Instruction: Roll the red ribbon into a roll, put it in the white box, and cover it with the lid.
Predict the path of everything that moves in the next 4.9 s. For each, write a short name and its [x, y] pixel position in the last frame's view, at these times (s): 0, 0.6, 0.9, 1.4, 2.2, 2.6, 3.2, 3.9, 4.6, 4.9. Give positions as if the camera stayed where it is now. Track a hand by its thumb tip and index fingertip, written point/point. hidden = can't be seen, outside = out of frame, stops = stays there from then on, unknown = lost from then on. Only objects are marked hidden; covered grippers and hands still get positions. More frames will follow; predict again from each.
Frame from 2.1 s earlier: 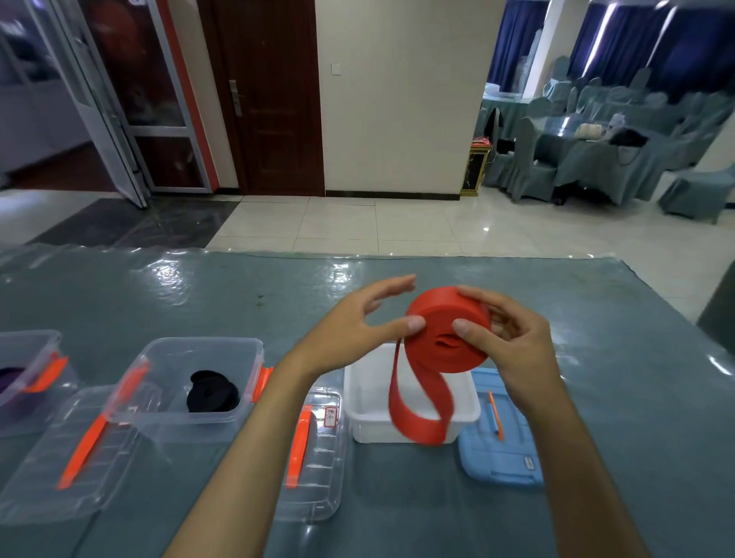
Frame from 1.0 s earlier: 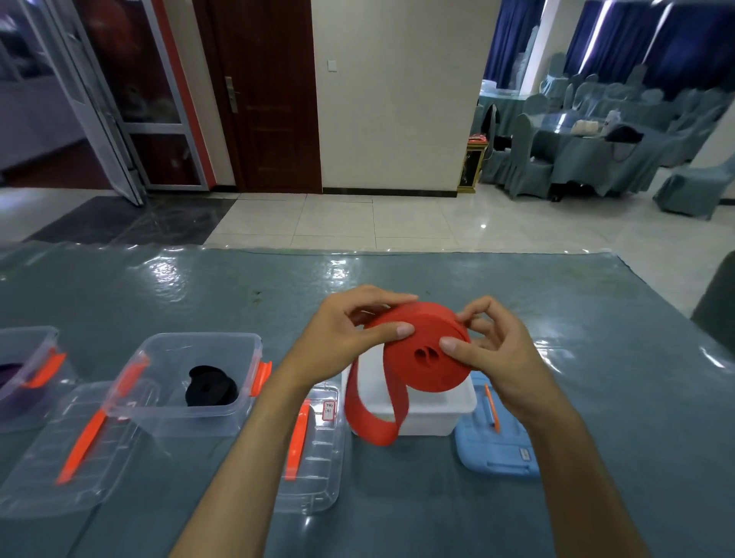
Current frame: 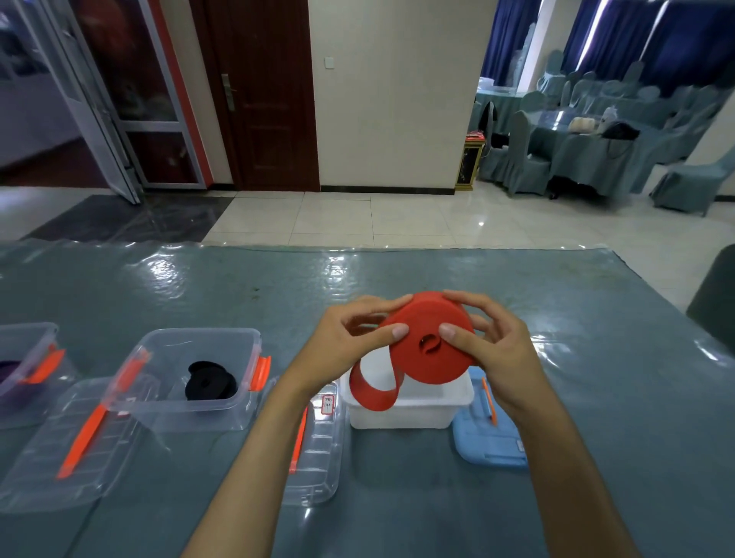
red ribbon roll: [428, 339] [435, 379] [440, 369] [425, 348] [405, 373] [401, 381] [399, 390] [399, 390] [399, 390] hidden
blue lid with orange handle: [489, 418] [489, 418] [489, 418] [489, 418] [489, 418] [489, 418] [489, 418] [512, 382] [415, 346] [405, 344]
left hand: [405, 327]/[406, 301] [414, 351]/[400, 325] [394, 355]/[396, 352] [403, 358]/[390, 337] [391, 372]/[387, 363] [388, 381]/[383, 371] [381, 372]/[384, 363] [362, 396]/[335, 372] [357, 363]/[349, 362] [351, 363]/[342, 351]
right hand: [439, 328]/[446, 289] [437, 371]/[456, 332] [439, 357]/[453, 322] [427, 338]/[445, 323] [409, 380]/[415, 380] [402, 388]/[406, 394] [468, 355]/[463, 351] [532, 416]/[529, 426] [440, 365]/[434, 362] [428, 365]/[422, 360]

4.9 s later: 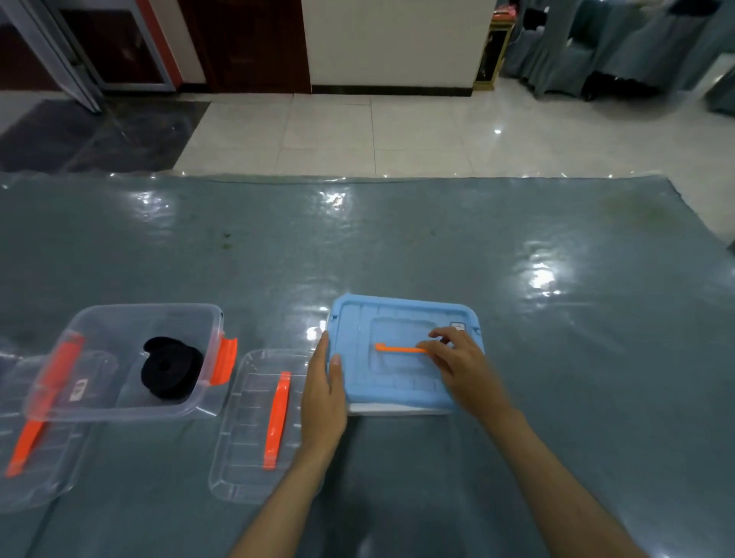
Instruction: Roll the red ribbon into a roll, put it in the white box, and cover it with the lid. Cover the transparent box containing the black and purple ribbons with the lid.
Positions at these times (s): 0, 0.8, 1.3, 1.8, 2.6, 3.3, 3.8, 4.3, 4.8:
clear lid with orange handle: [273, 422] [273, 422] [273, 422] [273, 422] [283, 424] [250, 460] [158, 375] [148, 360] [139, 360]
left hand: [335, 357]/[325, 336] [339, 375]/[324, 351] [300, 502]/[286, 465] [189, 523]/[180, 485] [81, 478]/[87, 413] [88, 471]/[85, 414] [44, 382]/[54, 351] [70, 354]/[64, 345] [54, 357]/[54, 343]
right hand: [433, 353]/[426, 347] [451, 344]/[468, 317] [416, 480]/[411, 465] [312, 513]/[306, 504] [259, 439]/[269, 431] [234, 499]/[234, 468] [159, 389]/[154, 364] [172, 362]/[157, 338] [203, 351]/[220, 331]

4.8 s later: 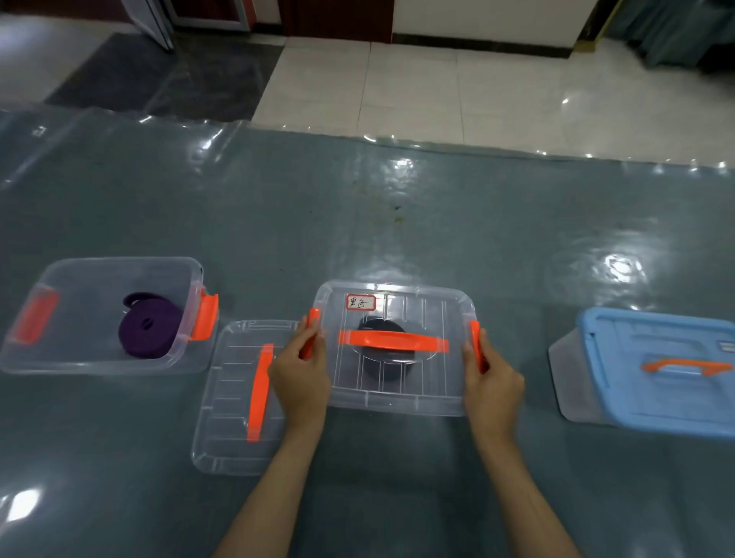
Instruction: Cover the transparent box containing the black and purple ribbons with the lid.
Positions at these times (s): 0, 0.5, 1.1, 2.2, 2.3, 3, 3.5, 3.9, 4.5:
clear lid with orange handle: [257, 395] [257, 395] [257, 395] [260, 393] [257, 403] [211, 400] [124, 310] [132, 313] [135, 306]
left hand: [317, 334]/[313, 319] [312, 416]/[307, 380] [227, 546]/[233, 511] [64, 414]/[49, 351] [65, 417]/[47, 353] [47, 392]/[53, 355] [35, 312]/[22, 286] [44, 315]/[38, 307] [39, 297]/[40, 282]
right hand: [469, 345]/[480, 325] [475, 434]/[473, 429] [393, 522]/[391, 519] [244, 406]/[257, 404] [232, 417]/[252, 414] [186, 424]/[197, 416] [124, 323]/[116, 301] [161, 306]/[171, 276] [182, 316]/[202, 290]

